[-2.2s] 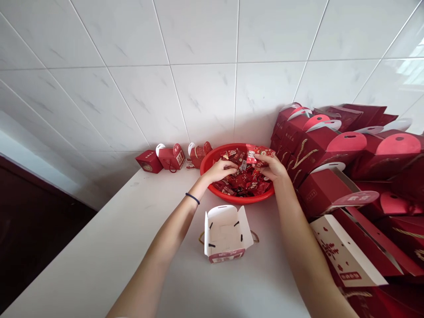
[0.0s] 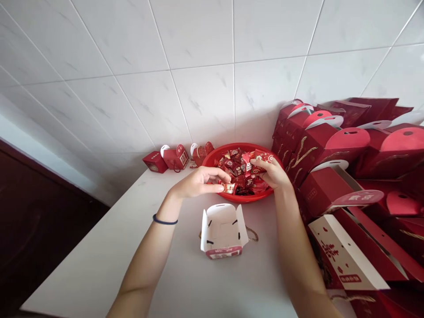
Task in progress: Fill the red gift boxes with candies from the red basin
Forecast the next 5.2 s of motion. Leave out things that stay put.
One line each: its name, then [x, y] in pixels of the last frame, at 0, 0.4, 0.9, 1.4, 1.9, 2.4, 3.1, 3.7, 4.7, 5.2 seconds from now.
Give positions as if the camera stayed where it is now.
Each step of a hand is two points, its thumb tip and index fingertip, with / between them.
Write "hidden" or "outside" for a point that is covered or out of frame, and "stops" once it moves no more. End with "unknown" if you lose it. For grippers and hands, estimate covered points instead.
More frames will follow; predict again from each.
red gift box with gold cord handles: [223, 233] [223, 233] [223, 233] [223, 233] [223, 233] [217, 229] [218, 232] [219, 230] [235, 239] [376, 281]
handful of red wrapped candies: [255, 162] [236, 178] [218, 195] [214, 197] [210, 225] [210, 225] hidden hidden hidden hidden
few red wrapped candies: [227, 187] [211, 225] [211, 225] [211, 225] [211, 225] [211, 225] hidden hidden hidden hidden
left hand: [227, 189]/[231, 183] [210, 212]/[212, 215] [200, 202]/[208, 202] [196, 211]/[208, 204] [194, 215]/[208, 205] [190, 226]/[208, 207] [206, 226]/[203, 223] [211, 235]/[208, 222] [253, 237]/[262, 215] unknown
right hand: [249, 161]/[251, 157] [227, 183]/[227, 176] [211, 203]/[205, 203] [203, 205]/[201, 202] [210, 208]/[203, 205] [225, 216]/[225, 212] [217, 229]/[225, 216] [218, 228]/[236, 227] [234, 235]/[236, 221] unknown

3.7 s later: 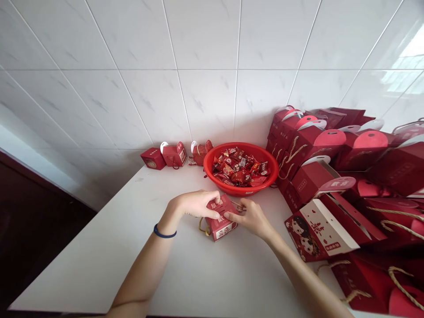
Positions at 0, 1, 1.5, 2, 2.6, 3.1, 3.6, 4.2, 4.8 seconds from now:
red gift box with gold cord handles: [221, 219] [239, 223] [351, 233] [365, 194] [373, 169] [368, 167] stops
red gift box with red cord handles: [173, 155] [173, 155] [173, 155] [173, 155] [173, 155] [173, 155] [173, 155] [175, 155] [180, 165]
left hand: [219, 219]/[215, 208] [261, 212]/[267, 195] outside/[399, 292] [280, 238]/[294, 242] [269, 232]/[277, 235] [258, 227]/[263, 227] [204, 178]/[206, 175] [179, 146]/[179, 151] [179, 163]/[170, 170]
right hand: [224, 214]/[239, 214] [241, 216]/[242, 205] outside unknown

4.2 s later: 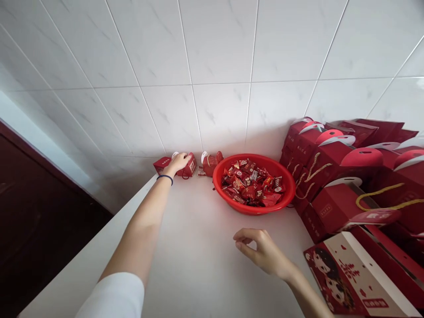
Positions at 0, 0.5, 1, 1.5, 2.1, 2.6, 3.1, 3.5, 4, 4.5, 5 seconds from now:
red gift box with red cord handles: [186, 165] [190, 177] [242, 251] [256, 246] [245, 252] [245, 241] [240, 238] stops
left hand: [190, 157]/[189, 161] [189, 176]/[180, 182] [236, 236]/[219, 256] [248, 246]/[237, 246] [243, 295]/[236, 223] [241, 268]/[241, 222] [237, 218]/[242, 206] [243, 208]/[248, 205] [244, 193]/[248, 191] stops
right hand: [237, 242]/[233, 245] [230, 222]/[227, 225] [235, 221]/[229, 223] [267, 251]/[272, 240] [259, 258]/[261, 232] [260, 196]/[260, 196] [253, 176]/[255, 173] [251, 179]/[253, 176] [257, 168]/[260, 167] unknown

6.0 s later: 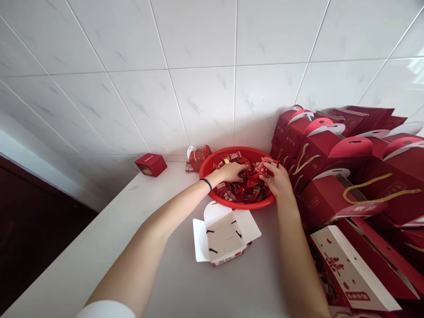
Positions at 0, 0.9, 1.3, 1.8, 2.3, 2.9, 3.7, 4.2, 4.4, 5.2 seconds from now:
handful of red wrapped candies: [264, 168] [264, 169] [264, 169] [263, 169] [268, 169] [267, 169] [269, 169] [268, 170] [263, 171] [219, 218]
few red wrapped candies: hidden hidden hidden hidden hidden hidden [245, 175] [244, 171] [234, 174] [203, 269]
left hand: [242, 181]/[248, 173] [241, 157]/[238, 158] [243, 163]/[239, 165] [251, 161]/[249, 163] [251, 186]/[256, 192] [244, 175]/[255, 180] [244, 189]/[243, 189] [245, 173]/[245, 177] [237, 174]/[237, 175] [202, 237]/[209, 222]
right hand: [262, 163]/[265, 159] [262, 164]/[261, 160] [258, 164]/[261, 161] [257, 164]/[262, 162] [264, 161]/[268, 161] [265, 161]/[269, 160] [265, 161]/[269, 161] [262, 162]/[265, 161] [258, 162]/[261, 160] [215, 234]/[218, 227]

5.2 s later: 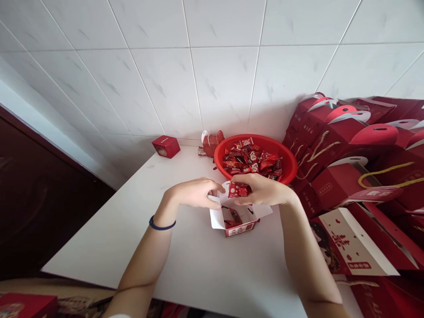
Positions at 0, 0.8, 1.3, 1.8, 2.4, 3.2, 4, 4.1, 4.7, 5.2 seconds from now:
red gift box with red cord handles: [239, 215] [239, 215] [239, 220] [237, 218] [237, 221] [262, 233] [409, 184] outside [380, 162] [378, 163]
handful of red wrapped candies: [239, 189] [234, 219] [234, 219] hidden hidden hidden hidden hidden hidden hidden
left hand: [220, 207]/[225, 197] [218, 210]/[225, 196] [212, 230]/[228, 206] [231, 211]/[232, 199] [237, 224]/[233, 211] [287, 229]/[300, 211] [374, 197]/[374, 194] [369, 194]/[363, 196] [354, 190]/[336, 172] [370, 201]/[343, 169]
right hand: [235, 202]/[236, 197] [241, 198]/[234, 188] [255, 228]/[258, 207] [238, 249]/[242, 212] [245, 216]/[255, 225] [264, 230]/[269, 201] unknown

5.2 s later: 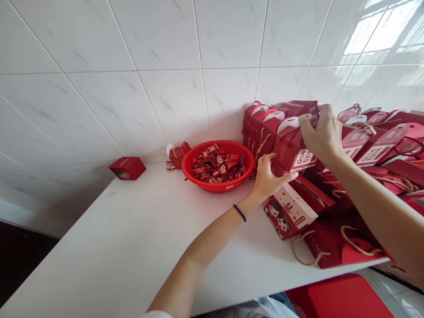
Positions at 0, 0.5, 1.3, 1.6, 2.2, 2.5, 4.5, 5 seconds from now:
red gift box with red cord handles: [295, 147] [295, 147] [297, 149] [299, 150] [300, 149] [300, 150] [269, 143] [269, 143]
right hand: [303, 119]/[305, 116] [314, 142]/[317, 124] [300, 147]/[316, 127] [300, 157]/[324, 125] [289, 207]/[289, 184] [253, 257]/[242, 240] unknown

